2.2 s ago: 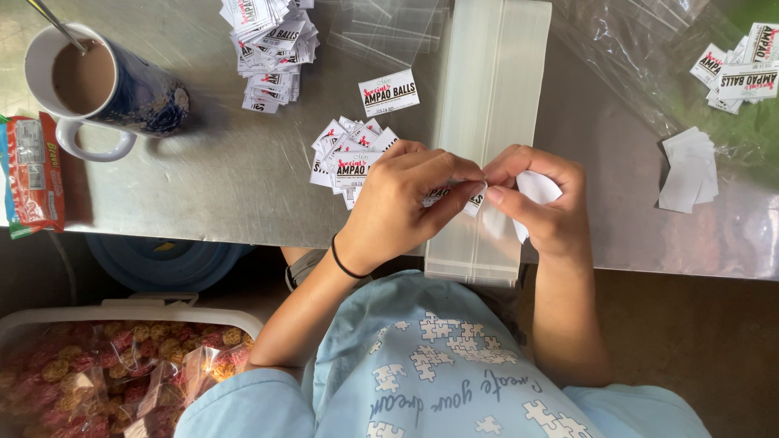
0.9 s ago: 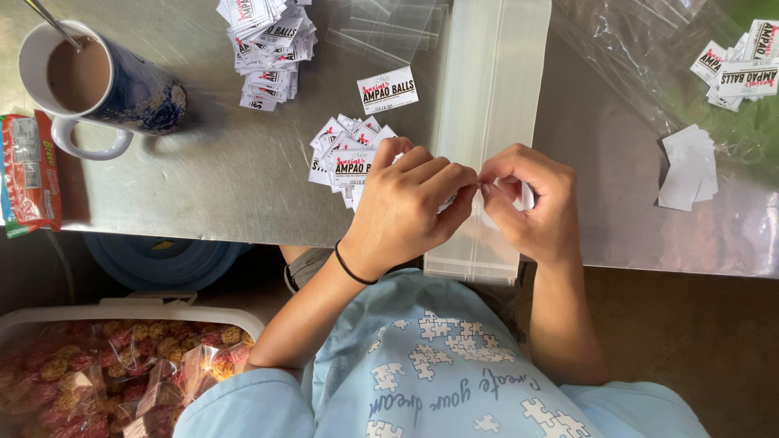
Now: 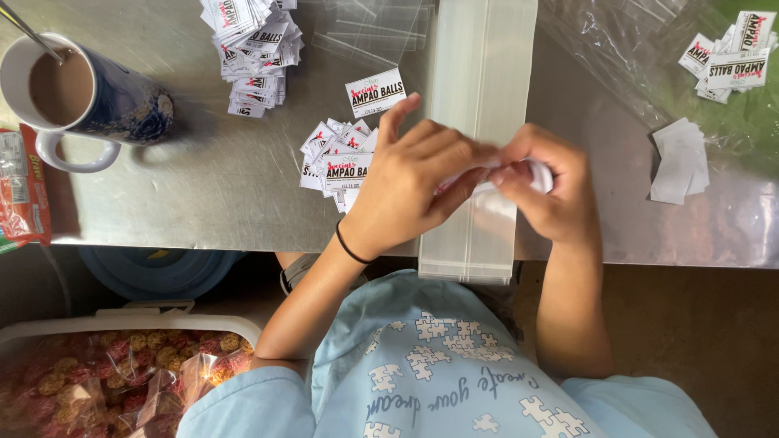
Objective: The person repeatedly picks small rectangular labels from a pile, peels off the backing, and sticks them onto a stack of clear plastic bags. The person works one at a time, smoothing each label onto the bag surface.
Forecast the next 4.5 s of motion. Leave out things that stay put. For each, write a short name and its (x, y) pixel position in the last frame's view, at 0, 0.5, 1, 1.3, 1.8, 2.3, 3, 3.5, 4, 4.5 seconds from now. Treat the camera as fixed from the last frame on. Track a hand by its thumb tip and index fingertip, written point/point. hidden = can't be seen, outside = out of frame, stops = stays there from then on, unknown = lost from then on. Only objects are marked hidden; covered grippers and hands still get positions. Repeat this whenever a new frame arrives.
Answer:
Ampao Balls label: (487, 178) (479, 144) (480, 143) (482, 148) hidden hidden hidden hidden hidden hidden
Ampao Balls label: (349, 172) (349, 172) (349, 172) (349, 172) (349, 172) (358, 173) (370, 174) (428, 195) (440, 217) (447, 216)
bunch of white backing papers: (538, 178) (534, 144) (573, 143) (594, 143) (585, 159) (583, 155) (584, 172) (512, 194) (519, 210) (514, 215)
left hand: (479, 175)/(485, 150) (457, 148)/(444, 158) (460, 151)/(452, 129) (468, 283)/(484, 217) unknown
right hand: (500, 173)/(506, 170) (504, 125)/(520, 137) (514, 124)/(535, 135) (565, 127)/(581, 139) (559, 138)/(574, 150) (555, 134)/(571, 144) (544, 145)/(555, 160) (463, 191)/(470, 190) (478, 216)/(479, 215) (483, 205)/(482, 203)

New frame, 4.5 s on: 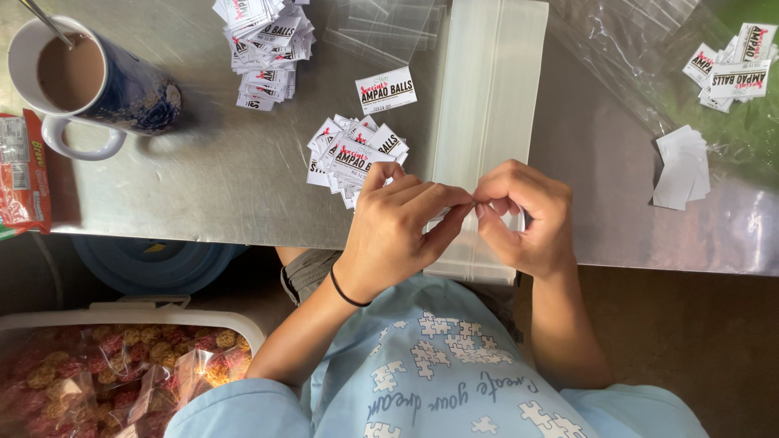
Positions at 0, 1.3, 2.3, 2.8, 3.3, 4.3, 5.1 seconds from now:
Ampao Balls label: (448, 217) (500, 140) (487, 151) outside hidden hidden hidden
Ampao Balls label: (392, 209) (392, 209) (392, 209) (392, 209) (392, 209) (405, 206) (445, 223)
bunch of white backing papers: (516, 217) (561, 141) (598, 154) (579, 160) (576, 162) (573, 179) (519, 215)
clear plastic bag: (487, 139) (487, 139) (487, 139) outside hidden hidden hidden
left hand: (467, 207)/(466, 201) (481, 137)/(467, 141) (467, 287)/(485, 222) (538, 32)/(492, 34) unknown
right hand: (485, 206)/(485, 204) (530, 129)/(539, 137) (568, 139)/(582, 148) (550, 145)/(566, 154) (550, 143)/(566, 152) (536, 161)/(549, 174) (488, 218)/(483, 218)

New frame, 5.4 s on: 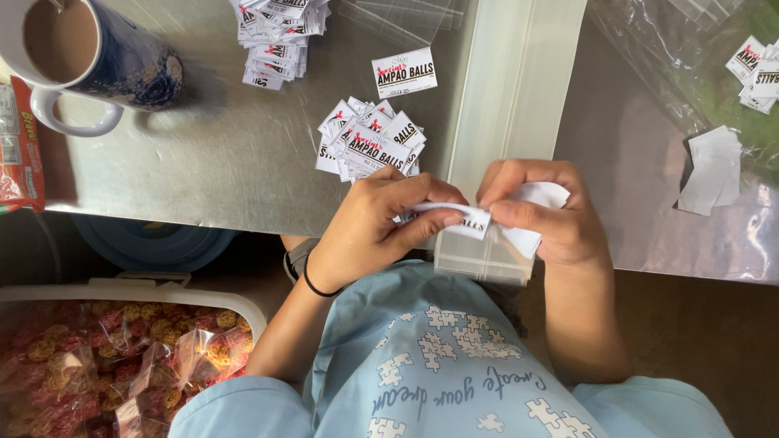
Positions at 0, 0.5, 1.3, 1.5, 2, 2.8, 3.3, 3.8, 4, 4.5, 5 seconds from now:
Ampao Balls label: (453, 220) (467, 181) (474, 203) (479, 204) (490, 206) (507, 210) (519, 131) (511, 133) (510, 135) hidden hidden
bunch of white backing papers: (533, 211) (565, 192) (553, 215) (534, 214) (549, 209) (558, 201) (583, 131) (567, 131) (602, 139) (602, 145) (592, 148)
clear plastic bag: (509, 128) (509, 128) (509, 128) (509, 128) (509, 128) (509, 128) (509, 128) (509, 128) (509, 128) (610, 14) hidden
left hand: (450, 220)/(453, 208) (471, 196)/(462, 147) (478, 209)/(481, 196) (481, 204)/(487, 193) (479, 200)/(497, 184) (507, 199)/(517, 180) (488, 129)/(471, 134) (478, 132)/(463, 131) (504, 224)/(507, 153) (524, 91)/(519, 80) unknown
right hand: (504, 211)/(495, 211) (519, 177)/(518, 175) (501, 203)/(507, 203) (502, 194)/(506, 194) (512, 199)/(513, 197) (518, 209)/(527, 191) (540, 115)/(551, 125) (532, 119)/(553, 128) (569, 118)/(586, 130) (569, 130)/(585, 140) (560, 133)/(577, 141)

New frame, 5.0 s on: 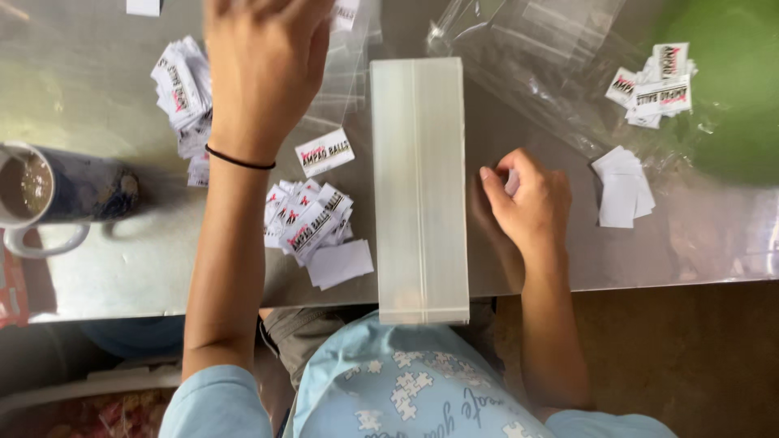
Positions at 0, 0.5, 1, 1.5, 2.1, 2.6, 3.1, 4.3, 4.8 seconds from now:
Ampao Balls label: (307, 227) (307, 227) (305, 220) (342, 245) (361, 227) (364, 253) (383, 259) hidden (462, 272)
bunch of white backing papers: (511, 181) (591, 192) (629, 198) (589, 198) stops
right hand: (488, 170)/(505, 174) (664, 150)/(632, 138) (663, 161)/(662, 153) (408, 232)/(408, 218) (398, 216)/(407, 220) (403, 241)/(404, 234) (417, 244)/(418, 242) (440, 239)/(438, 236) (536, 226)/(533, 223)

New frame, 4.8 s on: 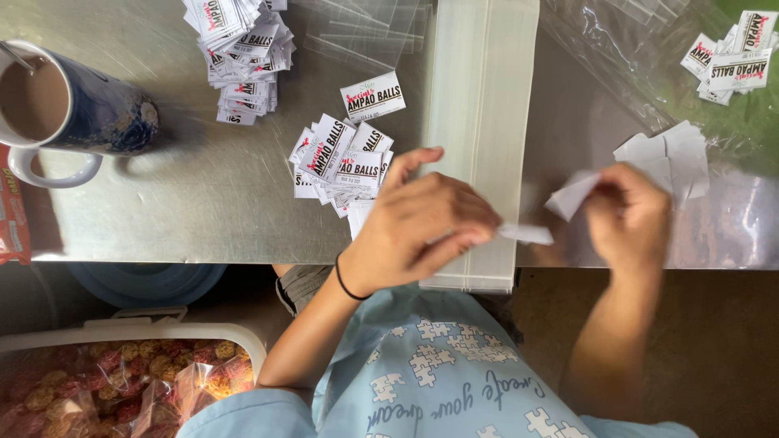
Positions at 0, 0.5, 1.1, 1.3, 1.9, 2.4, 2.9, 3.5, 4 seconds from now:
Ampao Balls label: (523, 232) (492, 160) (479, 154) (477, 154) (478, 165) outside hidden hidden hidden
white backing paper: (573, 195) (642, 217) stops
clear plastic bag: (478, 141) (478, 141) (478, 141) (478, 141) (490, 140) outside hidden hidden hidden
left hand: (488, 231)/(485, 226) (485, 164)/(471, 124) (456, 161)/(443, 167) (457, 160)/(445, 156) (483, 293)/(474, 232) (534, 117)/(524, 66) (378, 96)/(380, 75) (426, 132)/(388, 78) (412, 93)/(408, 57)
right hand: (584, 194)/(580, 191) (524, 167)/(533, 166) (501, 139)/(519, 146) (503, 141)/(525, 147) (547, 132)/(559, 142) (542, 133)/(554, 142) (539, 131)/(553, 141) (582, 125)/(584, 91) (601, 117)/(560, 68)

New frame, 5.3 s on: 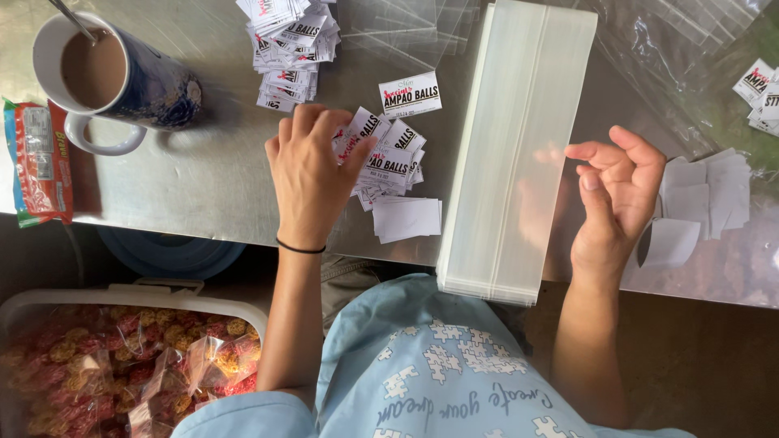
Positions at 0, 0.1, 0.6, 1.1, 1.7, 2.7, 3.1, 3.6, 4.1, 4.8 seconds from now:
Ampao Balls label: (357, 134) (360, 138) (460, 212) (478, 220) (499, 231) (538, 160) (516, 167) (512, 166) (520, 175) hidden
clear plastic bag: (516, 151) (516, 151) (516, 151) (516, 151) (516, 151) (516, 151) (516, 151) (516, 151) (537, 147) hidden
left hand: (365, 141)/(346, 121) (369, 144)/(355, 124) (483, 214)/(483, 201) (491, 230)/(495, 220) (496, 232)/(514, 219) (514, 161)/(497, 147) (494, 164)/(481, 169) (507, 246)/(510, 201) (531, 247)/(505, 241) (414, 93)/(410, 57)
right hand: (587, 174)/(614, 145) (581, 179)/(605, 154) (505, 209)/(506, 205) (506, 230)/(512, 225) (516, 228)/(516, 224) (578, 170)/(586, 173) (541, 157)/(556, 163) (553, 149)/(569, 163) (569, 158)/(574, 169) (564, 153)/(571, 164)

